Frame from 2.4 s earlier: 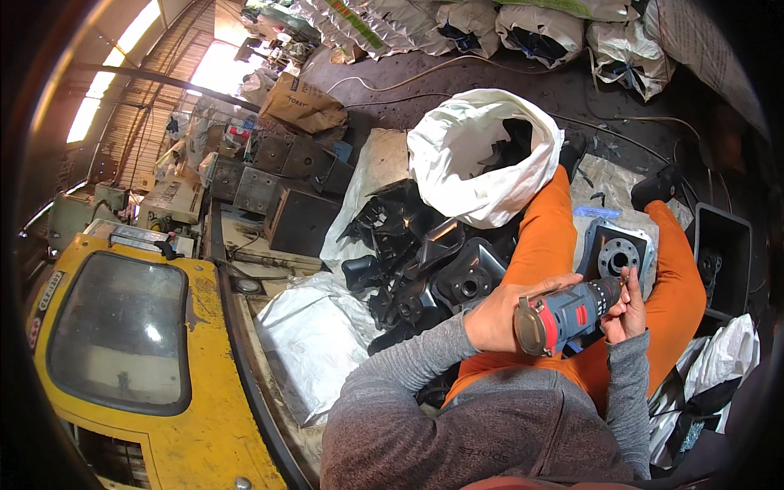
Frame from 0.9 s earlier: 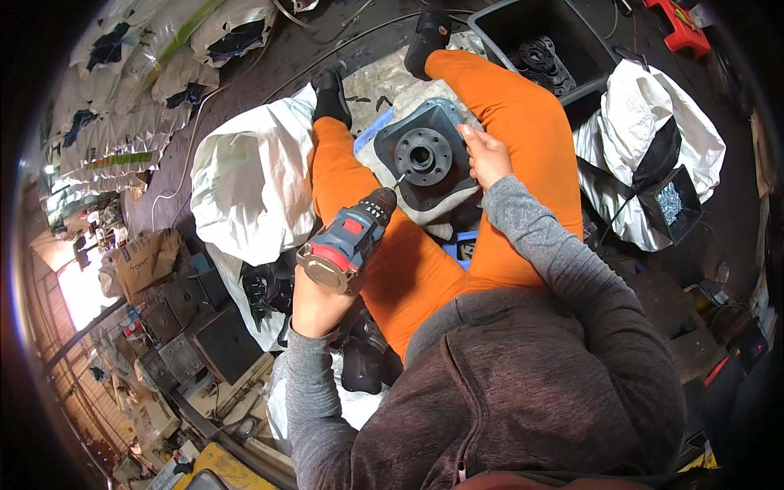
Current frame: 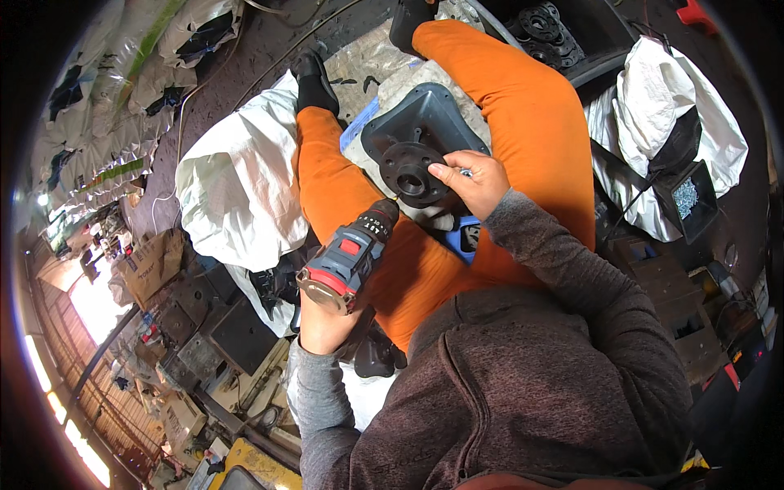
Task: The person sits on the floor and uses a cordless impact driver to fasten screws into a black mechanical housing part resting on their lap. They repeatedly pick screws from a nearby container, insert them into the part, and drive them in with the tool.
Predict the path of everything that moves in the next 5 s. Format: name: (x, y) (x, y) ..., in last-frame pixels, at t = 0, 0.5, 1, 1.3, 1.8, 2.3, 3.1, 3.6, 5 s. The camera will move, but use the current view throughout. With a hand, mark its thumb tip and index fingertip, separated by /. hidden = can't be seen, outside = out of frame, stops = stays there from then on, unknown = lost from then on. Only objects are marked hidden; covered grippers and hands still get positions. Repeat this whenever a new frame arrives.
cordless drill driver: (347, 257) (349, 253) (361, 232) (374, 235) (359, 248) (426, 294) (357, 313) (370, 320) (327, 221)
handful of silver screws: (467, 173) (465, 174) (443, 133) (448, 138) (454, 132) (461, 142) (476, 163) (460, 213) hidden
left hand: (367, 277)/(364, 253) (370, 283)/(364, 250) (361, 268)/(361, 230) (370, 273)/(368, 234) (369, 269)/(373, 241) (421, 319)/(412, 270) (382, 328)/(373, 299) (393, 331)/(385, 307) (348, 246)/(346, 223)
right hand: (433, 171)/(435, 173) (433, 169)/(439, 169) (417, 137)/(434, 136) (421, 141)/(435, 139) (428, 132)/(439, 130) (426, 128)/(430, 133) (476, 127)/(436, 130) (448, 178)/(418, 172) (452, 125)/(443, 122)

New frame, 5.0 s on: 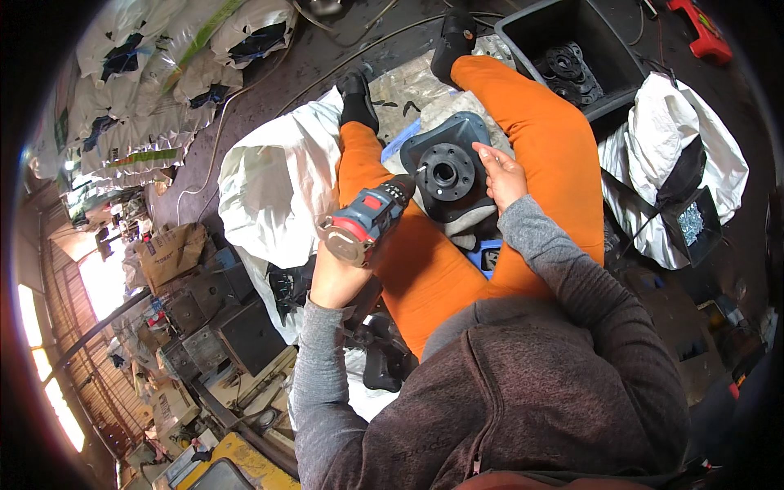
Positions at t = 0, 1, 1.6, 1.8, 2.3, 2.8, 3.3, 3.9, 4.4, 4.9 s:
cordless drill driver: (365, 220) (405, 178) (385, 297) (388, 289) (382, 286) (401, 291) (396, 232) (415, 222) (418, 221) (392, 267)
black horn housing with flange: (448, 163) (468, 162) (444, 168) (444, 168) (444, 168) (444, 168) (448, 163) stops
handful of silver screws: hidden hidden (488, 204) (482, 214) (480, 208) hidden hidden (471, 209) (482, 213) (494, 217)
left hand: (381, 245)/(382, 224) (410, 212)/(400, 183) (410, 310)/(415, 297) (410, 309)/(412, 299) (406, 314)/(405, 296) (409, 315)/(412, 281) (411, 261)/(413, 238) (421, 255)/(423, 204) (422, 248)/(424, 201) (412, 302)/(413, 278)
right hand: (479, 152)/(472, 149) (486, 160)/(484, 159) (478, 170)/(445, 188) (471, 178)/(442, 210) (471, 171)/(444, 199) (464, 211)/(458, 222) (474, 188)/(464, 187) (450, 203)/(448, 208) (451, 205)/(452, 209) (488, 191)/(467, 184)

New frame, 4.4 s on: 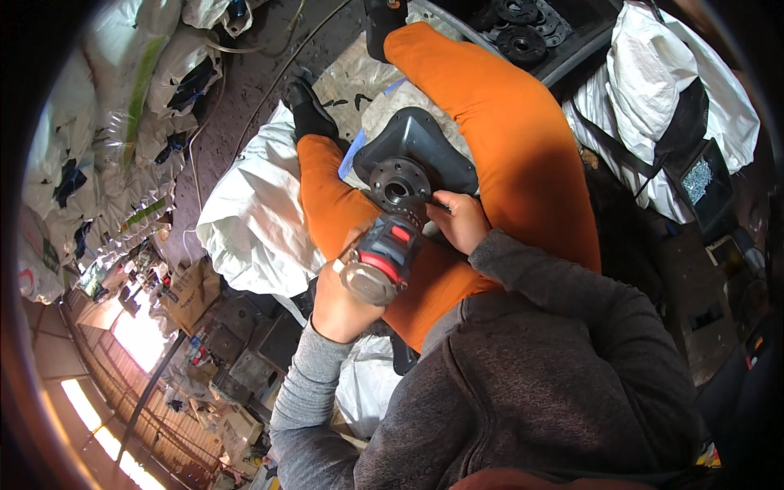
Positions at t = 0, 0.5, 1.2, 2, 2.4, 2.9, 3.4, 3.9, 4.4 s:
cordless drill driver: (382, 255) (368, 312) (386, 343) (382, 340) (362, 323) (336, 234) (344, 230) (349, 220) (454, 312)
black horn housing with flange: (410, 163) (407, 165) (407, 165) (407, 165) (407, 165) (409, 161) (409, 164) (409, 162) (378, 157)
handful of silver screws: (457, 208) (469, 215) (461, 233) (451, 227) (458, 199) hidden hidden hidden hidden
left hand: (394, 279)/(382, 233) (396, 333)/(390, 313) (407, 349)/(409, 341) (406, 352)/(395, 332) (384, 332)/(387, 318) (361, 260)/(355, 241) (359, 259)/(355, 222) (361, 258)/(358, 227) (447, 337)/(431, 301)
right hand: (423, 207)/(427, 207) (455, 192)/(431, 186) (449, 204)/(431, 210) (435, 204)/(423, 207) (447, 167)/(434, 178) (419, 162)/(417, 164) (413, 175)/(419, 174) (417, 176)/(422, 173) (445, 137)/(440, 138)

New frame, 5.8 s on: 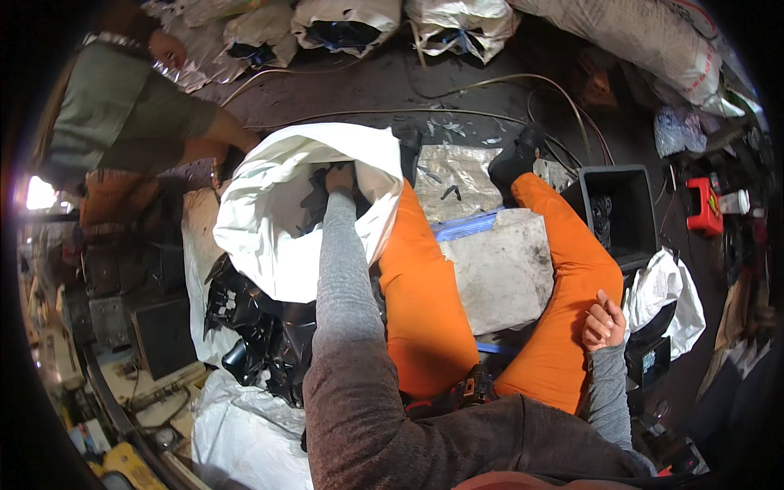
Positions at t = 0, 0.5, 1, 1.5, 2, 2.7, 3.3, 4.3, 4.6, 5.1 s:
cordless drill driver: (475, 386) (475, 386) (475, 386) (475, 386) (475, 386) (475, 386) (468, 390) (496, 378) (471, 376) (464, 378)
black horn housing: (328, 190) (306, 236) (491, 262) (510, 268) stops
round black flange with holes: hidden hidden hidden (591, 214) (600, 199) (515, 253) (516, 273) stops
handful of silver screws: hidden (593, 315) (633, 282) hidden hidden hidden (566, 296) (553, 323) (552, 314) (534, 335)
left hand: (353, 167)/(342, 162) (235, 251)/(239, 244) (464, 244)/(451, 226) (430, 331)/(432, 312) (455, 343)/(459, 328) (452, 382)/(449, 359) (454, 397)/(462, 365) (484, 399)/(502, 372) (463, 398)/(470, 370) (451, 399)/(460, 386)
right hand: (610, 304)/(596, 288) (595, 305)/(589, 278) (640, 268)/(639, 242) (575, 228)/(589, 220) (607, 207)/(605, 221) (535, 230)/(537, 232) (566, 285)/(557, 258) (558, 305)/(544, 274) (557, 296)/(544, 270) (541, 305)/(525, 306)

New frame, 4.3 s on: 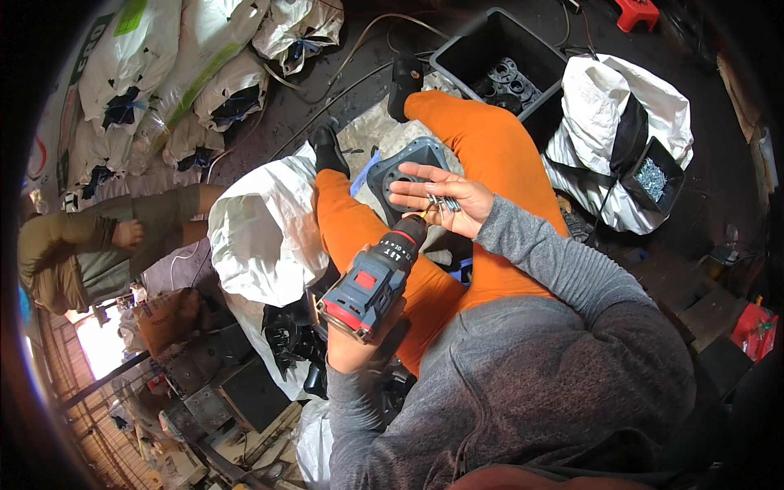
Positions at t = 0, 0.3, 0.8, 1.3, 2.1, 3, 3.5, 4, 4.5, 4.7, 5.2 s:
cordless drill driver: (371, 279) (357, 288) (353, 292) (356, 287) (343, 249) (327, 215) (328, 208) (334, 198) (348, 199) (343, 205) (379, 265)
handful of silver screws: (446, 203) (455, 196) (442, 225) (448, 219) hidden hidden hidden hidden hidden hidden (456, 205)
left hand: (401, 305)/(392, 272) (385, 312)/(373, 284) (377, 317)/(374, 302) (381, 316)/(377, 297) (366, 268)/(362, 248) (348, 240)/(341, 226) (345, 232)/(338, 218) (352, 228)/(349, 218) (359, 222)/(360, 203) (359, 231)/(351, 212) (403, 294)/(395, 273)
right hand: (428, 186)/(403, 171) (441, 179)/(416, 167) (422, 196)/(414, 206) (427, 191)/(424, 199) (431, 169)/(431, 178) (397, 174)/(410, 181) (393, 176)/(404, 183) (405, 180)/(421, 184) (411, 186)/(428, 192) (409, 179)/(424, 181) (443, 174)/(413, 183)

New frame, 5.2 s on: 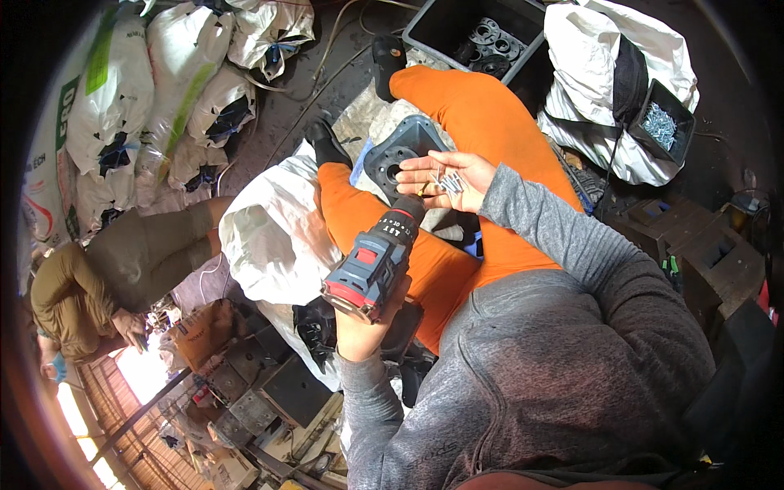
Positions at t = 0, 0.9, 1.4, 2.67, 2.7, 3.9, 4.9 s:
cordless drill driver: (372, 260) (364, 276) (366, 275) (349, 231) (351, 233) (384, 280) (368, 250)
round black flange with holes: (397, 170) (397, 170) (397, 170) (401, 186) (402, 186) (397, 172) (397, 172)
handful of silver screws: (450, 183) (444, 199) (439, 208) hidden hidden (460, 205) hidden
left hand: (404, 284)/(393, 264) (393, 298)/(385, 283) (393, 298)/(381, 275) (359, 258)/(357, 238) (361, 261)/(357, 239) (415, 299)/(408, 282) (388, 271)/(388, 248)
right hand: (430, 152)/(401, 167) (421, 176)/(413, 177) (414, 181)/(409, 185) (419, 175)/(421, 184) (419, 177)/(421, 185) (443, 176)/(416, 179) (442, 182)/(432, 189)

